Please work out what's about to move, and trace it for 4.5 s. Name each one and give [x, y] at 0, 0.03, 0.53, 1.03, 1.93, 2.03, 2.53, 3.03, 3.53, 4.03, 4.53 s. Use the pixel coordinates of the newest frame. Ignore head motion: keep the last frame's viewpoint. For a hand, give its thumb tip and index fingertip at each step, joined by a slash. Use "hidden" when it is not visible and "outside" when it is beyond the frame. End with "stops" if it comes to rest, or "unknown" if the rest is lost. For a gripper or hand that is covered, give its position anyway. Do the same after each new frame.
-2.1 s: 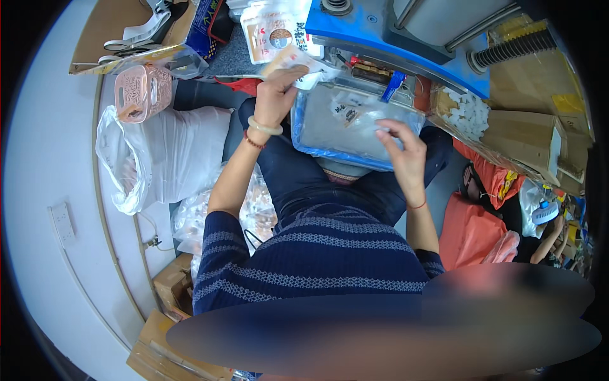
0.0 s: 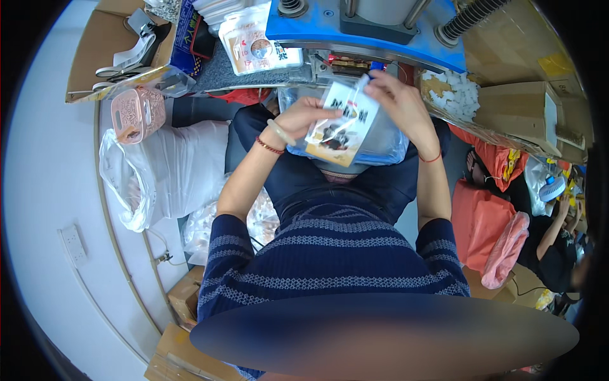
printed white pouch: [342, 124] [344, 119] [352, 98] [352, 98] hidden hidden hidden hidden hidden hidden hidden
printed white pouch: [262, 48] [262, 48] [262, 48] [304, 84] [354, 96] [354, 96] [354, 96] hidden hidden hidden hidden
printed white pouch: hidden hidden hidden [285, 65] [285, 65] [293, 73] [294, 92] [333, 133] [353, 95] stops
printed white pouch: hidden hidden hidden hidden hidden hidden [259, 45] [259, 45] [259, 45] [270, 70] [276, 74]
white plastic spout: hidden hidden hidden hidden hidden hidden [376, 116] [351, 97] hidden hidden hidden
white plastic spout: hidden hidden hidden hidden hidden hidden hidden hidden hidden [373, 110] [351, 127]
left hand: [338, 112]/[343, 113] [340, 105]/[345, 105] [300, 63]/[291, 50] [294, 95]/[296, 84] [314, 80]/[311, 74] [288, 87]/[289, 68] [292, 98]/[292, 90] [334, 128]/[338, 128] [321, 77]/[320, 72] [273, 84]/[279, 71] [276, 91]/[285, 77]
right hand: [371, 94]/[373, 86] [382, 86]/[385, 78] [428, 82]/[431, 77] [362, 109]/[363, 95] [432, 79]/[435, 73] [431, 79]/[432, 73] [385, 120]/[385, 107] [364, 97]/[361, 88] [429, 89]/[429, 85] [382, 112]/[385, 102] [353, 132]/[355, 122]

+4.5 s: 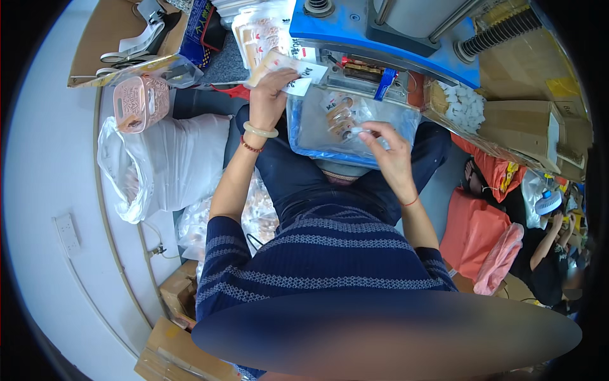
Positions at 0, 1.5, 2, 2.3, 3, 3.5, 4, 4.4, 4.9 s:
printed white pouch: [287, 72] [361, 98] hidden hidden hidden hidden hidden hidden hidden
printed white pouch: [271, 42] [301, 82] [345, 134] [364, 107] [364, 97] hidden hidden hidden hidden
printed white pouch: hidden hidden [277, 44] [277, 44] [283, 70] [351, 105] [362, 106] stops
printed white pouch: hidden hidden hidden hidden hidden [288, 58] [288, 58] [290, 69] [305, 86]
white plastic spout: hidden [409, 108] [368, 100] hidden hidden hidden hidden hidden hidden
white plastic spout: hidden hidden hidden hidden [389, 119] [373, 94] [372, 86] [371, 81] [370, 75]
left hand: [285, 90]/[296, 77] [290, 91]/[296, 80] [348, 123]/[351, 123] [360, 88]/[366, 88] [283, 84]/[289, 70] [340, 114]/[342, 108] [359, 89]/[364, 90] [283, 86]/[291, 67] [293, 94]/[298, 82]
right hand: [361, 137]/[363, 127] [415, 114]/[417, 104] [377, 99]/[376, 90] [433, 86]/[435, 84] [402, 121]/[398, 106] [378, 99]/[378, 86] [445, 90]/[449, 85] [440, 89]/[443, 75] [430, 110]/[435, 100]

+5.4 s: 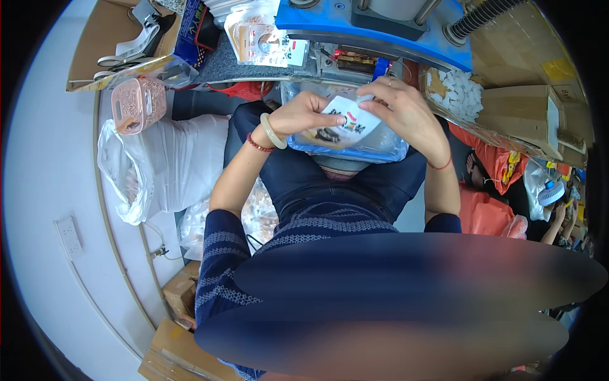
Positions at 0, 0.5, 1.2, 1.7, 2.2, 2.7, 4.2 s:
printed white pouch: [341, 125] [358, 90] [350, 95] hidden hidden hidden hidden
printed white pouch: [271, 46] [271, 46] [317, 88] [353, 96] [352, 93] [352, 93] hidden
printed white pouch: hidden hidden hidden hidden hidden [279, 70] [349, 114]
left hand: [342, 118]/[344, 117] [346, 82]/[345, 80] [305, 91]/[311, 81] [347, 80]/[354, 84] [289, 37]/[283, 15] [283, 87]/[288, 66] [348, 96]/[354, 99]
right hand: [368, 101]/[366, 88] [431, 79]/[432, 75] [357, 92]/[356, 78] [431, 74]/[436, 68] [435, 78]/[438, 63] [448, 81]/[455, 76] [395, 85]/[399, 76]

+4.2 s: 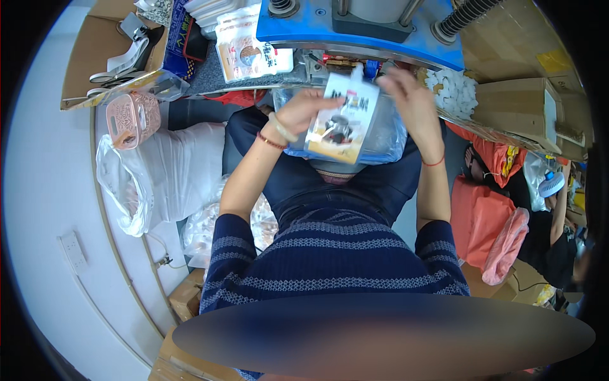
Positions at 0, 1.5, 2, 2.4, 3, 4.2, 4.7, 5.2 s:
printed white pouch: [255, 56] [332, 109] [335, 112] [339, 94] [342, 131] [342, 104] hidden hidden
printed white pouch: hidden [254, 55] [254, 55] [254, 55] [254, 55] [264, 72] [334, 120] [352, 102]
white plastic spout: hidden [353, 87] [365, 82] [334, 119] [361, 89] [351, 76] hidden hidden
white plastic spout: hidden hidden hidden hidden hidden [383, 108] [359, 96] hidden
left hand: [340, 101]/[346, 103] [323, 112]/[324, 109] [335, 105]/[339, 101] [329, 100]/[332, 96] [341, 115]/[348, 112] [273, 84]/[277, 71] [325, 118]/[329, 116] [341, 83]/[348, 84]
right hand: [386, 87]/[390, 77] [355, 94]/[354, 81] [370, 84]/[370, 76] [341, 122]/[340, 112] [374, 88]/[374, 81] [386, 114]/[387, 103] [360, 101]/[358, 89] [431, 86]/[435, 84]

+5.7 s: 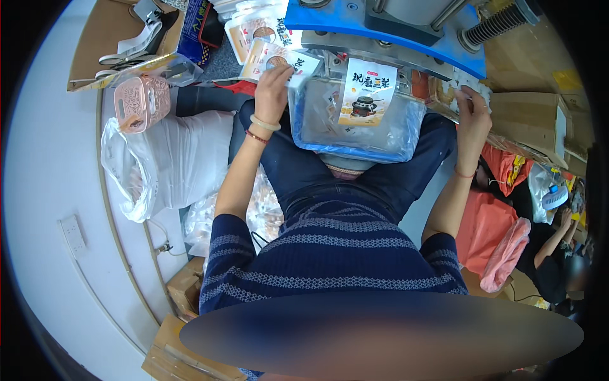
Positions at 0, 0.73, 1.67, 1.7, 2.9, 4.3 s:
printed white pouch: [279, 65] [356, 123] [367, 93] [367, 93] hidden hidden
printed white pouch: hidden hidden [304, 68] [299, 61] [356, 119] hidden
printed white pouch: hidden hidden hidden hidden [282, 59] [353, 124]
white plastic spout: [456, 87] [375, 80] hidden hidden hidden hidden
white plastic spout: hidden hidden [373, 95] [375, 88] [373, 73] hidden
left hand: [288, 85]/[292, 67] [353, 105]/[359, 104] [281, 78]/[289, 65] [273, 70]/[282, 57] [357, 96]/[362, 97] [350, 111]/[355, 111]
right hand: [455, 92]/[459, 87] [387, 85]/[388, 75] [377, 104]/[380, 92] [375, 100]/[378, 87] [396, 83]/[400, 73] [383, 91]/[386, 81]

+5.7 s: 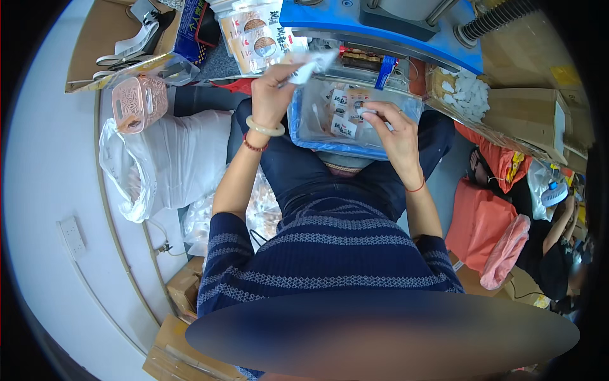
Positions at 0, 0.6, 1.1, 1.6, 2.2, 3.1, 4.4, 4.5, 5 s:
printed white pouch: [308, 66] [354, 118] [359, 97] [359, 97] hidden hidden hidden hidden hidden
printed white pouch: [266, 47] [266, 47] [272, 47] [319, 90] [368, 96] [355, 107] hidden hidden hidden
printed white pouch: hidden hidden hidden [256, 34] [256, 34] [328, 82] [365, 86] [365, 86] hidden
printed white pouch: hidden hidden hidden hidden hidden hidden [277, 67] [297, 66] [346, 113]
white plastic spout: [364, 111] [369, 73] hidden hidden hidden hidden hidden hidden hidden
white plastic spout: hidden hidden [452, 82] [356, 83] [360, 77] [367, 68] hidden hidden hidden
white plastic spout: hidden hidden hidden hidden hidden hidden [396, 96] [367, 103] [371, 100]
left hand: [297, 81]/[300, 69] [352, 100]/[358, 101] [303, 71]/[289, 48] [311, 96]/[311, 88] [363, 83]/[368, 84] [319, 88]/[319, 79] [280, 79]/[286, 68] [290, 83]/[293, 69] [341, 113]/[343, 110]
right hand: [371, 114]/[373, 102] [398, 83]/[401, 73] [448, 83]/[456, 81] [363, 98]/[365, 81] [448, 80]/[450, 76] [364, 97]/[366, 84] [399, 104]/[402, 92] [374, 106]/[376, 92] [372, 103]/[370, 91]

